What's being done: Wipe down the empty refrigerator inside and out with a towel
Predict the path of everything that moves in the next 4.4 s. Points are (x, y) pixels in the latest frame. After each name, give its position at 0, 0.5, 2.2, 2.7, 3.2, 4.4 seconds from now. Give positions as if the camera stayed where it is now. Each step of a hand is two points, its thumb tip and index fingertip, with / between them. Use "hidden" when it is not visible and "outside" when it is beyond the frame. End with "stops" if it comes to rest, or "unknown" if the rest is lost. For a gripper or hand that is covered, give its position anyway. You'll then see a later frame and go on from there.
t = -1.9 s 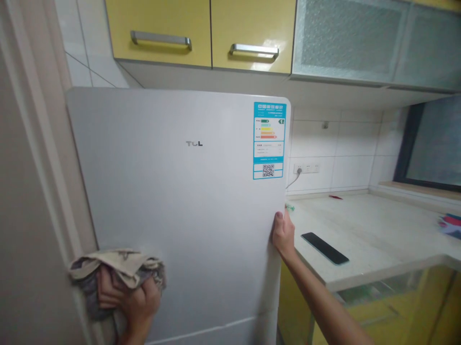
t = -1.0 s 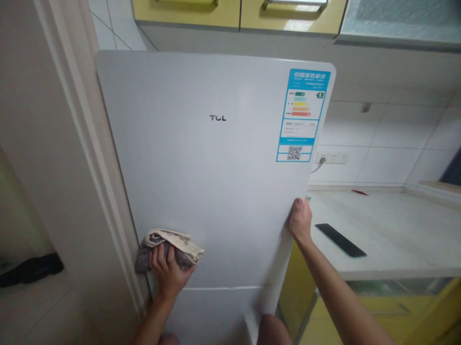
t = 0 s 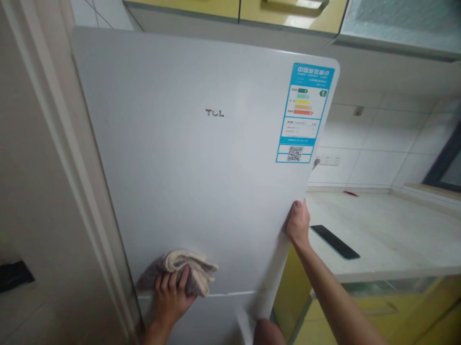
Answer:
gray-brown and cream towel: (180, 271) (135, 191) (234, 246) (145, 176) (250, 240) (262, 199)
left hand: (194, 280)/(187, 264) (173, 209)/(140, 184) (238, 270)/(249, 247) (184, 194)/(147, 166) (249, 267)/(266, 245) (260, 227)/(283, 203)

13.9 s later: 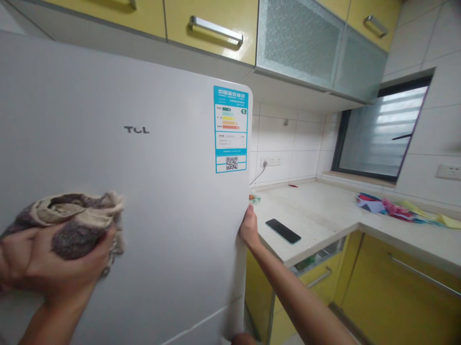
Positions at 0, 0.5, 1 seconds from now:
gray-brown and cream towel: (163, 219) (220, 185) (233, 197)

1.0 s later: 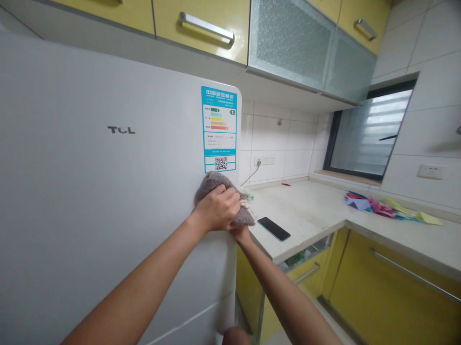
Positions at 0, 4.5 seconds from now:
gray-brown and cream towel: (223, 197) (152, 282)
left hand: (240, 208)/(230, 200) (146, 294)/(168, 279)

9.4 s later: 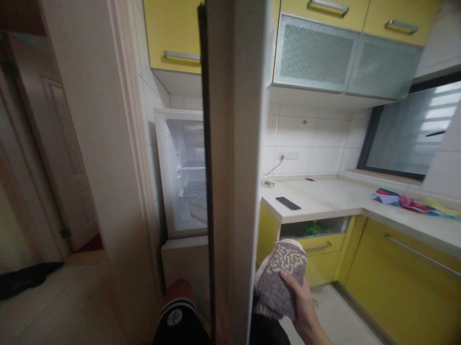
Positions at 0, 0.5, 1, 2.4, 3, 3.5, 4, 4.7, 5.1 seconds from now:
gray-brown and cream towel: (279, 278) (323, 276) (376, 273) (297, 249) (294, 246) (258, 233) (269, 221) (257, 228) (283, 238)
white upper refrigerator door: hidden (337, 193) (339, 175) (330, 170) stops

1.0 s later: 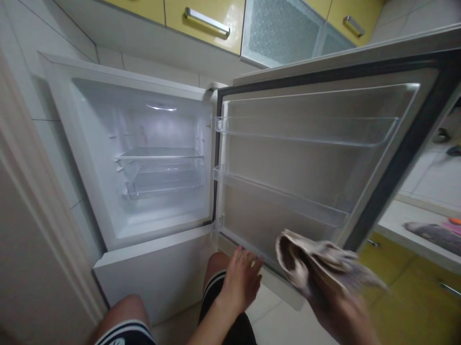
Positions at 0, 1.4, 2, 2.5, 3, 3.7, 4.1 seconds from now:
gray-brown and cream towel: (324, 264) (258, 242) (255, 240) (221, 232) (232, 220) (218, 229) (246, 235)
left hand: (263, 276)/(264, 260) (231, 247)/(224, 232) (221, 242)/(223, 227) (215, 243)/(220, 224) (222, 228)/(221, 222) (206, 224)/(214, 220) (218, 213)/(214, 209)
right hand: (296, 274)/(296, 251) (248, 248)/(252, 257) (243, 247)/(241, 247) (220, 238)/(221, 231) (239, 212)/(242, 206) (227, 223)/(227, 217) (287, 245)/(283, 242)

